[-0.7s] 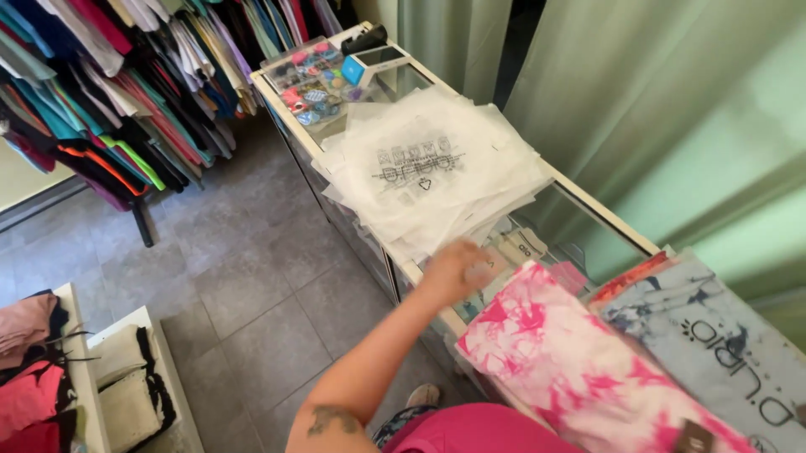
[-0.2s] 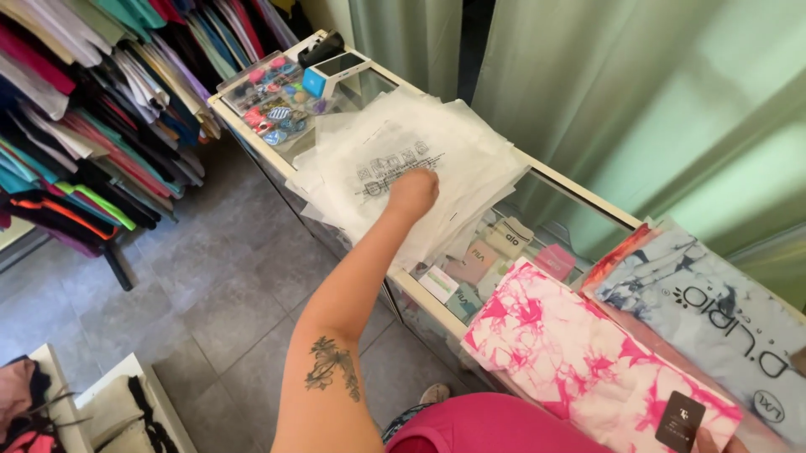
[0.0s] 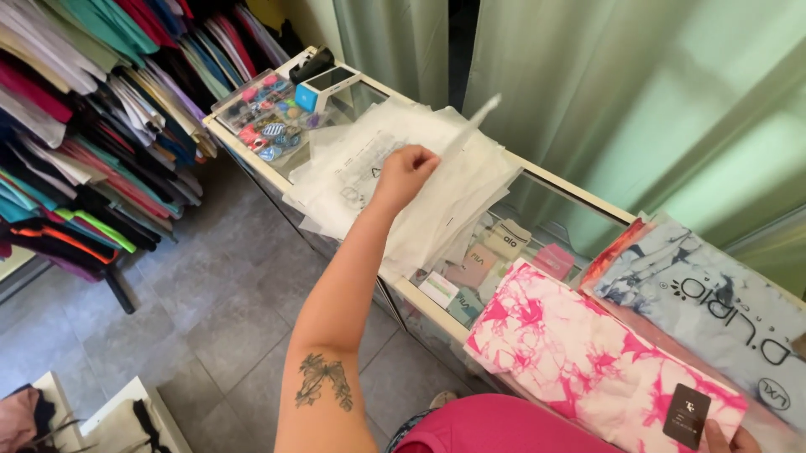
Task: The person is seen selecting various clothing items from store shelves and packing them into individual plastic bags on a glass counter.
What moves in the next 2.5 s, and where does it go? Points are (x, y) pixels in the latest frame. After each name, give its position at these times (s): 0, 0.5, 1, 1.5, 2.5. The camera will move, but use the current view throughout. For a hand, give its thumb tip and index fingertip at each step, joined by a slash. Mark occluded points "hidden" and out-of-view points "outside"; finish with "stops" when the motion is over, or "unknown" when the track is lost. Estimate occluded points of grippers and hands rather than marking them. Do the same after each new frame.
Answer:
translucent D'URIO plastic bag: (435, 161) (514, 164) (547, 263) (537, 266) (527, 263)
left hand: (435, 164)/(433, 163) (498, 244)/(497, 238) (527, 349)/(533, 345) (477, 340)/(473, 322) (431, 315)/(436, 311)

